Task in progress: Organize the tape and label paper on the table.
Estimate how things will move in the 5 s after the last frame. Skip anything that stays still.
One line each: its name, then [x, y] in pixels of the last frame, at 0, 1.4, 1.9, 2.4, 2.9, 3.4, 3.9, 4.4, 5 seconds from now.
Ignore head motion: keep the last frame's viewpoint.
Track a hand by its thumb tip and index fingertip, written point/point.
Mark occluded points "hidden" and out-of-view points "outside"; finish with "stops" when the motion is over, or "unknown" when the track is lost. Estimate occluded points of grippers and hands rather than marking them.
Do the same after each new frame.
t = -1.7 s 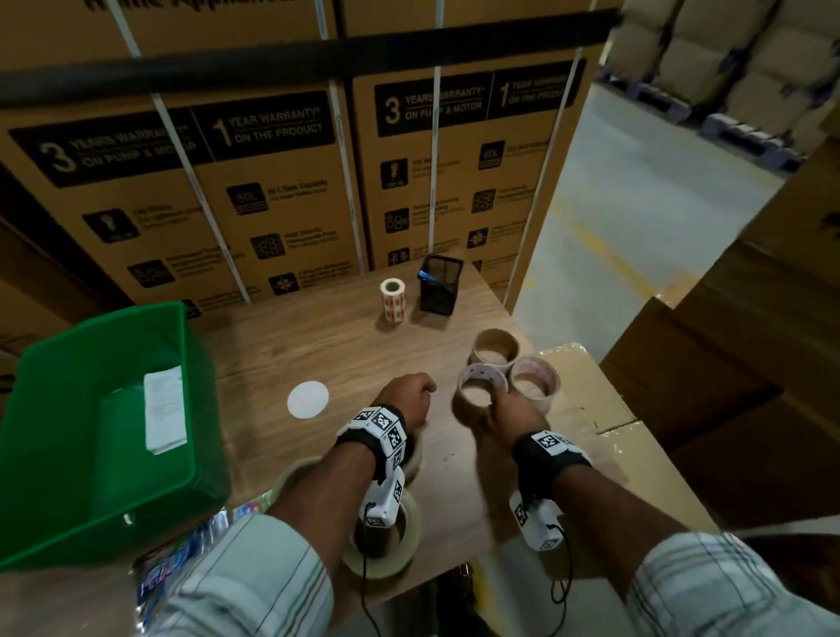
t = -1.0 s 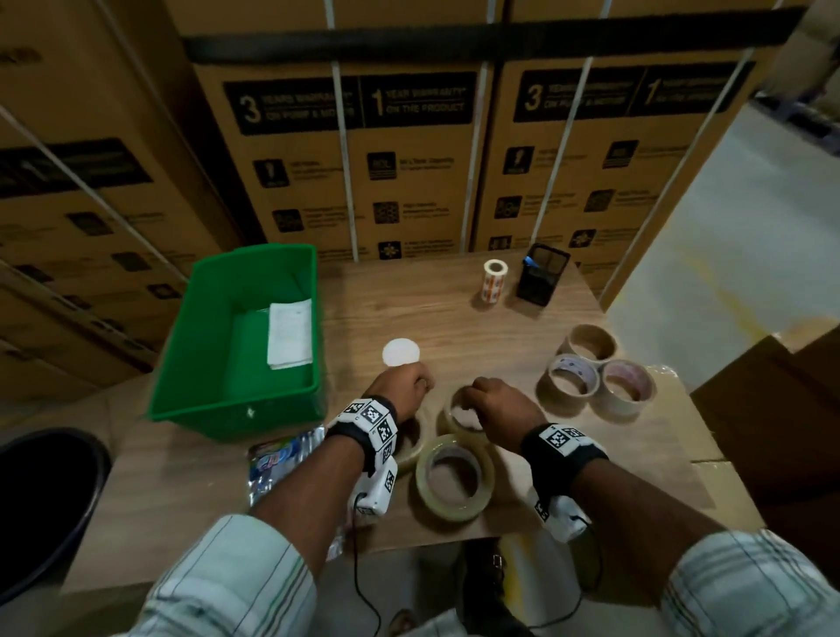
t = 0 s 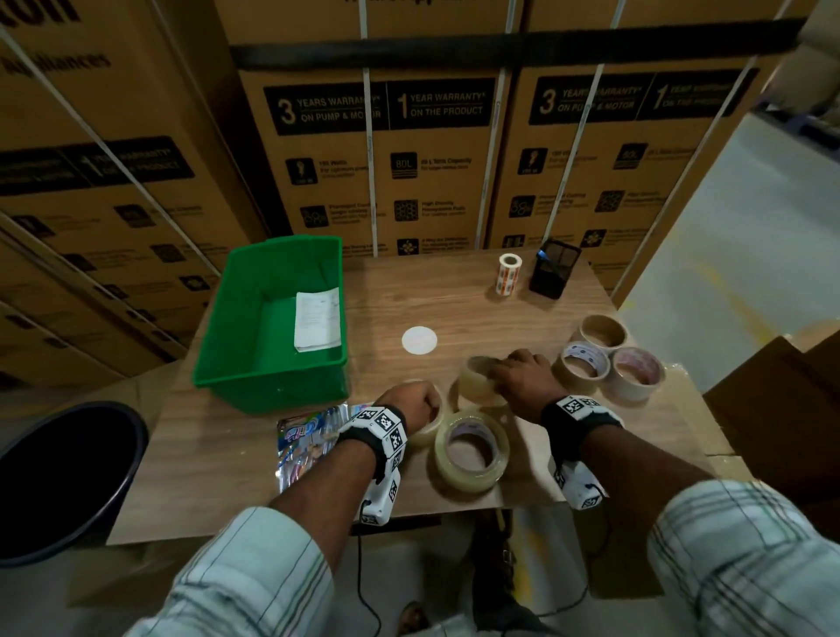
small clear tape roll: [423, 412] [415, 370] [401, 290] stops
small clear tape roll: [482, 381] [454, 335] [450, 293] [454, 285] stops
large clear tape roll: [471, 452] [471, 452] [471, 452] [471, 452] [471, 452] [471, 452] [466, 452] [473, 452] [467, 420]
left hand: [426, 405]/[437, 405] [423, 360]/[414, 367] [413, 297]/[412, 281] [416, 296]/[417, 289] [412, 297]/[419, 289] [430, 318]/[435, 320] [444, 426]/[445, 427] [446, 449]/[458, 423] [415, 401]/[436, 388]
right hand: [497, 386]/[488, 372] [468, 320]/[467, 330] [451, 299]/[449, 292] [451, 297]/[448, 288] [459, 296]/[445, 289] [463, 341]/[447, 325] [480, 463]/[472, 450] [500, 515]/[478, 474] [489, 427]/[474, 411]

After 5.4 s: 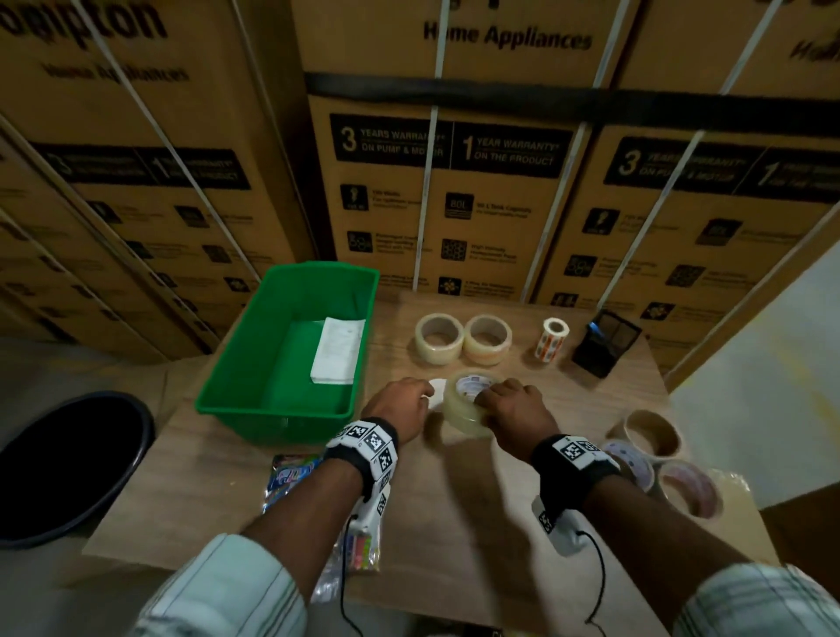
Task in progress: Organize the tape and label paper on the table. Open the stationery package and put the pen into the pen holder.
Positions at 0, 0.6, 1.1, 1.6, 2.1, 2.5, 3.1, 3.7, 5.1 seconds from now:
large clear tape roll: [470, 401] [462, 367] [456, 372] [446, 372] [453, 366] stops
shiny plastic pen package: [294, 493] [294, 493] [294, 493] [294, 493] [294, 493] [294, 493] [312, 501] [316, 501] [424, 393]
left hand: [423, 398]/[434, 393] [445, 361]/[451, 361] [459, 380]/[461, 355] [448, 384]/[437, 350] [445, 372]/[447, 350] [428, 434]/[432, 408] [327, 510]/[334, 512] [289, 540]/[316, 522] [391, 393]/[380, 398]
right hand: [483, 416]/[474, 394] [458, 392]/[454, 371] [460, 361]/[457, 326] [453, 355]/[443, 316] [479, 365]/[470, 346] [461, 450]/[451, 430] [363, 549]/[355, 539] outside/[327, 591] [439, 370]/[428, 372]

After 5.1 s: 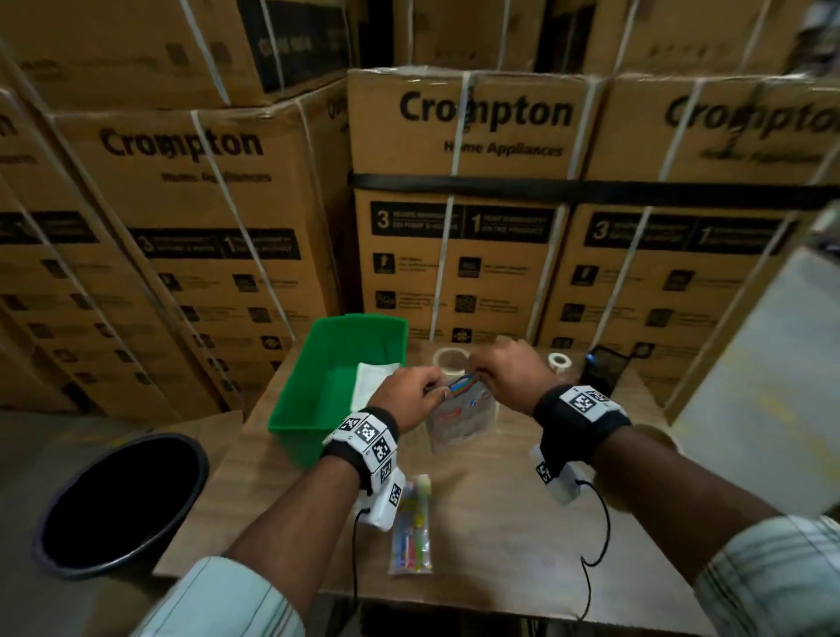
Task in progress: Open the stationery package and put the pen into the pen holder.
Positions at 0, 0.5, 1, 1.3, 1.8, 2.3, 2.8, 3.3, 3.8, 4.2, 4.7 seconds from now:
shiny plastic pen package: [461, 407] [517, 428] [527, 426] [530, 426] [528, 408] [525, 400] [523, 311] [515, 328] [507, 321] [492, 323] [481, 328]
bunch of blue and purple pens: hidden hidden hidden hidden hidden hidden hidden hidden hidden [566, 347] [554, 334]
left hand: [445, 392]/[437, 397] [525, 409]/[515, 413] [553, 408]/[539, 410] [559, 394]/[541, 408] [535, 379]/[532, 385] [535, 366]/[532, 376] [520, 315]/[536, 354] [525, 318]/[530, 323] [524, 315]/[530, 315] [511, 317]/[513, 314] [491, 318]/[498, 315]
right hand: [481, 372]/[472, 375] [541, 414]/[552, 425] [560, 393]/[562, 407] [558, 392]/[570, 397] [561, 378]/[565, 376] [541, 378]/[542, 386] [559, 308]/[546, 293] [557, 324]/[557, 304] [570, 328]/[549, 330] [562, 332]/[544, 333] [551, 323]/[544, 326]

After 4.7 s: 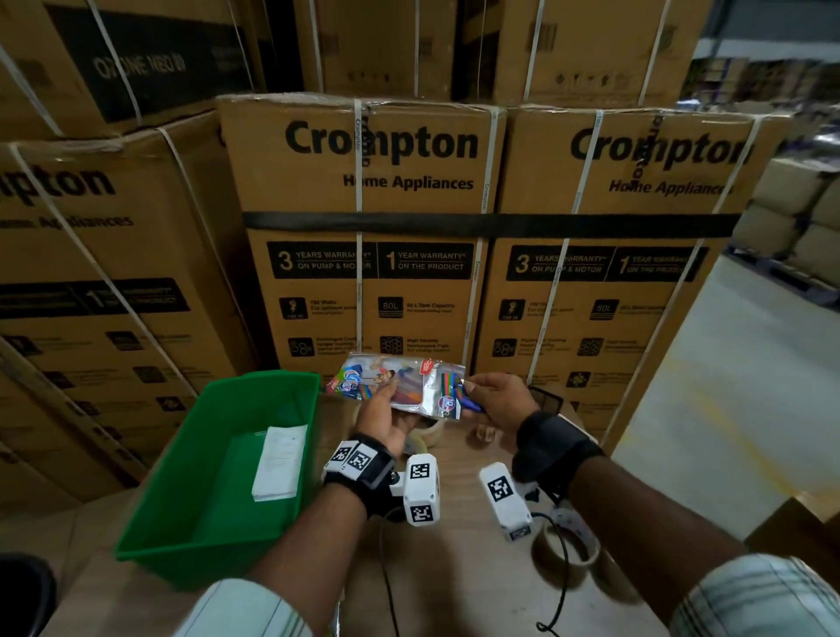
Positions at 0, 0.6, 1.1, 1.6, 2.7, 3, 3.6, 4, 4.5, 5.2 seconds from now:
shiny plastic pen package: [398, 385] [393, 383] [411, 389] [467, 373] [485, 384] [482, 380] [448, 353] [419, 360] [432, 374] [471, 375]
bunch of blue and purple pens: [469, 401] [452, 372] [483, 370] [563, 361] [534, 401] stops
orange pen: hidden hidden hidden hidden hidden hidden hidden [475, 382] [479, 377] [548, 360]
left hand: [400, 382]/[406, 380] [389, 384]/[398, 384] [405, 393]/[413, 391] [458, 379]/[466, 376] [476, 388]/[487, 385] [475, 385]/[484, 382] [449, 354]/[455, 350] [418, 361]/[420, 353] [429, 377]/[434, 369] [464, 379]/[478, 378]
right hand: [466, 385]/[460, 387] [451, 354]/[449, 351] [498, 356]/[490, 354] [598, 359]/[591, 358] [549, 392]/[540, 386] [569, 385]/[555, 379] [501, 360]/[492, 370] [479, 369]/[464, 369] [488, 378]/[489, 382] [575, 365]/[572, 367]

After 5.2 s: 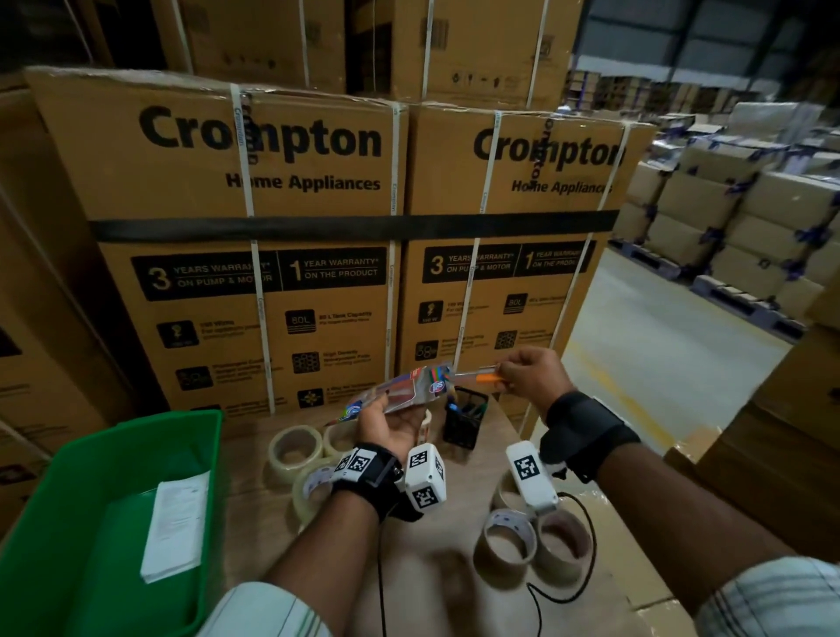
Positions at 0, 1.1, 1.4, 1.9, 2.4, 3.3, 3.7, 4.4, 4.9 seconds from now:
shiny plastic pen package: [398, 391] [418, 394] [415, 393] [390, 365] [357, 370] [367, 387] [418, 373] [415, 386] [411, 393]
orange pen: [479, 377] [475, 385] [493, 390] stops
red and blue pens: hidden hidden hidden hidden [430, 399] [463, 371] [504, 364] [472, 389] hidden
left hand: [390, 397]/[405, 393] [406, 397]/[417, 393] [406, 398]/[416, 394] [392, 365]/[392, 353] [355, 371]/[358, 358] [368, 393]/[374, 392] [407, 375]/[420, 377] [405, 388]/[418, 387] [401, 396]/[410, 396]
right hand: [499, 369]/[497, 371] [490, 382]/[484, 380] [473, 373]/[468, 374] [442, 370]/[433, 377] [422, 383]/[412, 381] [488, 378]/[482, 372] [525, 379]/[518, 374] [486, 385]/[482, 382] [467, 375]/[467, 369]

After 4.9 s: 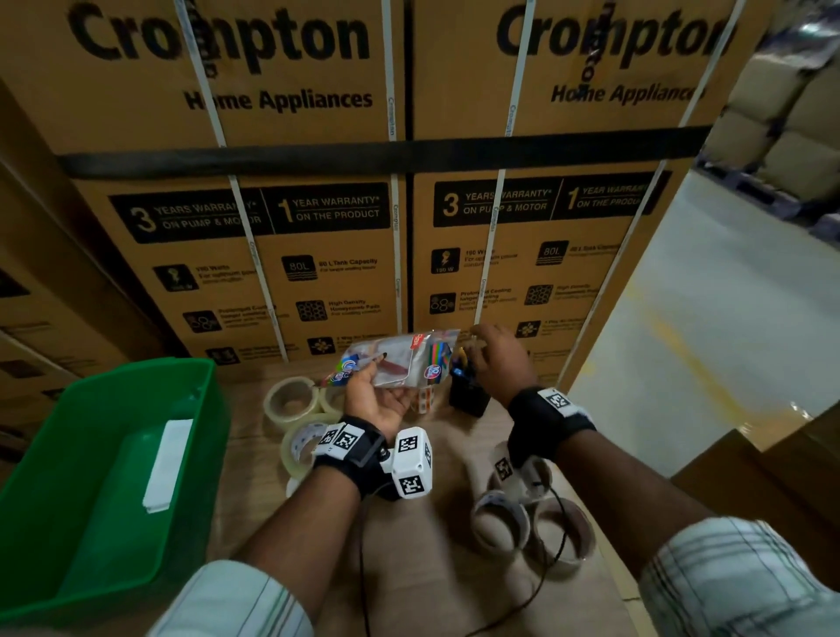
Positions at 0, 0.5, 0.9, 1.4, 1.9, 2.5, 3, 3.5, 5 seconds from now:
shiny plastic pen package: [398, 360] [375, 312] [343, 296] [348, 321] [400, 359] [410, 369] [405, 388] [388, 459] [499, 518]
pink pen: hidden hidden [418, 365] [458, 350] [496, 356] [486, 352] [482, 361] [477, 369] [477, 369]
left hand: [385, 362]/[396, 363] [350, 302]/[376, 305] [318, 287]/[340, 289] [320, 310]/[346, 312] [400, 356]/[402, 346] [406, 365]/[409, 361] [404, 385]/[404, 376] [374, 465]/[375, 458] [481, 581]/[485, 574]
right hand: [466, 343]/[469, 335] [444, 336]/[399, 353] [427, 351]/[406, 357] [479, 368]/[466, 363] [521, 364]/[520, 358] [496, 352]/[488, 339] [461, 362]/[462, 360] [462, 466]/[466, 460] [555, 539]/[551, 523]

